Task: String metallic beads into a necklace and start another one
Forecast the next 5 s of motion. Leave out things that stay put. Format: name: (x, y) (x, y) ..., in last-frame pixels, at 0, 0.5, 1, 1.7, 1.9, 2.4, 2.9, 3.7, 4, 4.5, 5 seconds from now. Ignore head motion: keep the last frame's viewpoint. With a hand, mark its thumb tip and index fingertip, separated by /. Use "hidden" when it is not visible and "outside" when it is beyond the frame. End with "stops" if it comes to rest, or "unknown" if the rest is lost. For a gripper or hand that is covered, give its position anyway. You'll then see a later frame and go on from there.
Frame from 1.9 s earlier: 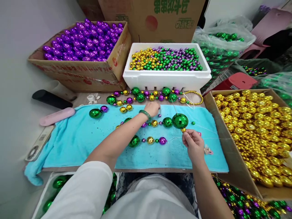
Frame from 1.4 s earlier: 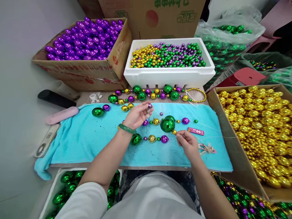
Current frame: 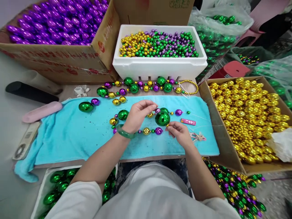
unfinished bead necklace: (123, 115) (123, 115) (124, 115) (120, 119) (120, 118) (107, 119) stops
long beading needle with thread: (160, 115) (168, 104) (167, 105) (167, 107) (174, 106) (191, 105) (152, 124) (148, 121) (150, 119) (155, 110) (159, 108)
large green bead: (162, 119) (166, 129) (180, 128) (158, 132) (155, 133) (150, 136) stops
small gold bead: (167, 126) (169, 127) (171, 129) (157, 134) (153, 135) (143, 139) stops
small purple bead: (157, 111) (174, 117) (192, 124) (158, 133) stops
medium gold bead: (116, 102) (116, 102) (116, 102) (116, 102) (116, 102) (117, 101) (117, 100) (128, 105) (133, 107) (161, 119) (166, 118)
left hand: (157, 106)/(156, 106) (166, 97)/(165, 94) (146, 134)/(148, 132) (159, 142)/(156, 124) (161, 138)/(161, 132) (120, 103)/(119, 97) (115, 95)/(119, 97) (127, 100)/(128, 101) (136, 107)/(132, 103) (142, 105)/(144, 101) (146, 102)/(146, 102)
right hand: (168, 127)/(168, 126) (171, 124)/(170, 124) (203, 118)/(202, 119) (169, 126)/(169, 126) (185, 125)/(184, 124) (190, 121)/(189, 117) (166, 129)/(164, 128) (159, 131)/(157, 132) (161, 130)/(159, 131) (165, 125)/(164, 126) (169, 124)/(168, 124)

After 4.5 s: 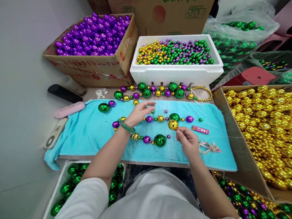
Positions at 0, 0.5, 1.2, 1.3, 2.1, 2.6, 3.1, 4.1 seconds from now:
long beading needle with thread: (167, 115) (171, 114) (169, 117) (168, 117) (170, 118) (171, 111) (167, 117) (157, 122)
medium gold bead: (173, 125) (177, 124) (174, 125) (174, 125) (177, 124) (178, 123) (176, 125) (167, 132)
small green bead: hidden hidden (157, 101) (156, 102) hidden hidden hidden (160, 125)
medium purple bead: (111, 104) (111, 104) (111, 104) (111, 104) (111, 104) (112, 103) (136, 106) (142, 105)
left hand: (155, 109)/(156, 105) (157, 107)/(157, 107) (156, 99)/(159, 100) (156, 99)/(158, 100) (156, 114)/(156, 110) (115, 105)/(111, 102) (136, 106)/(137, 101) (138, 100)/(145, 106)
right hand: (177, 131)/(175, 132) (181, 130)/(180, 131) (179, 131)/(177, 132) (179, 131)/(177, 132) (179, 129)/(180, 131) (180, 129)/(180, 130) (178, 129)/(179, 131) (171, 136)/(171, 137)

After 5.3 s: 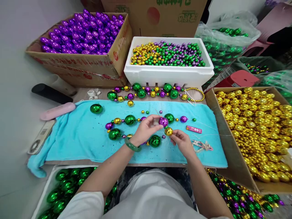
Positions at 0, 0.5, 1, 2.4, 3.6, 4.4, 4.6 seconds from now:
long beading needle with thread: (163, 121) (168, 109) (154, 115) (155, 113) (175, 121) (174, 121) (178, 113)
medium gold bead: (168, 131) (175, 128) (166, 131) (166, 130) (163, 135) stops
small green bead: (166, 127) (173, 123) (162, 125) (163, 125) hidden hidden hidden
medium purple bead: (163, 122) (171, 117) (157, 120) (158, 119) hidden hidden hidden
small gold bead: (143, 111) (144, 108) (146, 104) (154, 112) hidden hidden hidden
left hand: (163, 126)/(162, 118) (144, 113)/(146, 112) (145, 103)/(148, 102) (155, 112)/(152, 110) (168, 123)/(169, 122) (168, 126)/(169, 126) (166, 122)/(167, 122)
right hand: (170, 134)/(171, 135) (176, 133)/(177, 134) (169, 136)/(170, 137) (169, 134)/(171, 132) (166, 128)/(167, 126) (174, 122)/(175, 123) (173, 123)/(174, 120)

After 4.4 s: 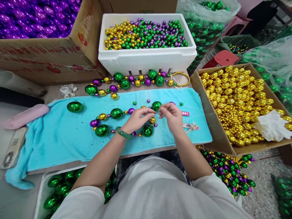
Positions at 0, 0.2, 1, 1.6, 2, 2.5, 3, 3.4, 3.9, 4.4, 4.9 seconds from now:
long beading needle with thread: (161, 107) (162, 98) (181, 98) (169, 109) (180, 111) (179, 109) (178, 108) (177, 109) (177, 109) (182, 109) (153, 116)
large green bead: (147, 130) (147, 130) (147, 128) (135, 128) (127, 128) hidden hidden hidden hidden (135, 127) (135, 126)
small purple bead: (156, 125) (156, 125) (158, 125) (149, 125) (144, 125) (142, 129) (141, 127) stops
medium gold bead: (152, 120) (152, 121) (159, 124) (140, 134) (146, 126) (145, 131) (143, 130) (142, 131) (144, 131) (145, 127) (144, 130)
small green bead: hidden hidden (162, 121) (145, 131) (152, 125) (150, 130) (149, 130) (148, 130) (150, 129) (151, 127) hidden
medium purple bead: hidden hidden (167, 116) (149, 128) (158, 123) (155, 129) (154, 129) (153, 129) (155, 127) (157, 126) hidden
small gold bead: hidden hidden (172, 114) (152, 126) (163, 121) (159, 126) (158, 129) (157, 129) (158, 128) (163, 126) hidden
left hand: (155, 113)/(156, 114) (152, 109)/(154, 109) (149, 133)/(147, 124) (137, 133)/(137, 122) (126, 137)/(133, 131) (137, 130)/(139, 133) (138, 130)/(139, 130) (137, 131)/(139, 129) (141, 133)/(141, 130) (139, 132)/(140, 128) (142, 130)/(142, 126)
right hand: (160, 108)/(161, 109) (159, 108)/(159, 106) (177, 108)/(179, 112) (156, 121)/(159, 123) (168, 116)/(171, 119) (162, 121)/(165, 123) (161, 122)/(164, 125) (161, 122)/(164, 124) (162, 121)/(165, 123) (165, 120)/(167, 121) (148, 127)/(147, 129)

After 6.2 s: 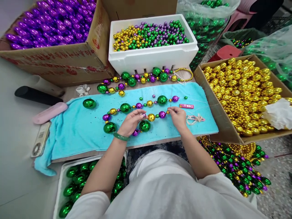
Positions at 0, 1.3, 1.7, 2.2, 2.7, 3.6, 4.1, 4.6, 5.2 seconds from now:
unfinished bead necklace: (125, 108) (118, 105) (114, 101) (119, 94) stops
long beading needle with thread: hidden (232, 93) (221, 88) (160, 106) (143, 106) (154, 109) (162, 94) (174, 90) (162, 92)
large green bead: (145, 126) hidden (127, 122) stops
small purple bead: (145, 116) (136, 121) stops
medium gold bead: (151, 117) (142, 119) stops
small green bead: (157, 116) (149, 118) stops
medium purple bead: (162, 114) (155, 118) stops
small gold bead: (167, 112) (161, 117) stops
large green bead: (89, 103) (89, 103) (89, 103) (89, 102) (122, 94) (139, 94) (169, 102) (178, 98) (170, 101)
small purple bead: (154, 96) (154, 96) (154, 96) (154, 96) (154, 96) (154, 96) (154, 96) (154, 96) (149, 80)
left hand: (144, 115)/(145, 112) (128, 124)/(128, 123) (133, 124)/(132, 119) (95, 103)/(90, 98) (116, 88)/(123, 90) (140, 95)/(137, 86) (145, 91)/(146, 87) (151, 95)/(153, 95) (149, 80)/(151, 78)
right hand: (169, 109)/(167, 109) (212, 96)/(214, 96) (206, 92)/(210, 90) (168, 109)/(167, 110) (157, 119)/(152, 119) (164, 116)/(163, 118) (172, 108)/(174, 111) (180, 104)/(182, 107) (174, 107)/(175, 110)

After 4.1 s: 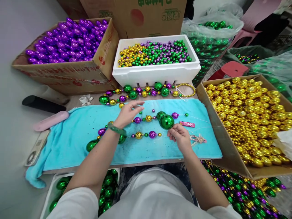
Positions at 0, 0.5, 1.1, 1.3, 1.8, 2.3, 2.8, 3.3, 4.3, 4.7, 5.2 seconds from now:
long beading needle with thread: (160, 113) (173, 109) (161, 110) (157, 111) (155, 112) (155, 112) (158, 108) (152, 112) (149, 114) stops
large green bead: (167, 122) (177, 116) (168, 119) (165, 119) (162, 120) (162, 121) (164, 119) (159, 121) (158, 124) stops
small purple bead: (153, 111) (153, 111) (148, 98) (145, 98) (143, 99) (143, 99) (161, 112) (154, 115) (152, 117) stops
medium gold bead: (121, 106) (121, 106) (121, 106) (121, 106) (121, 106) (121, 106) (126, 104) (132, 103) (137, 104) stops
left hand: (143, 109)/(145, 104) (151, 110)/(152, 110) (148, 98)/(150, 96) (144, 98)/(147, 95) (142, 98)/(146, 96) (142, 99)/(145, 98) (135, 105)/(134, 102) (133, 101)/(132, 98) (136, 102)/(137, 98) stops
right hand: (169, 129)/(172, 132) (178, 125)/(181, 128) (172, 127)/(173, 130) (171, 127)/(171, 130) (169, 128)/(169, 131) (168, 128)/(169, 132) (169, 126)/(171, 130) (165, 128)/(166, 131) (164, 130)/(166, 134) stops

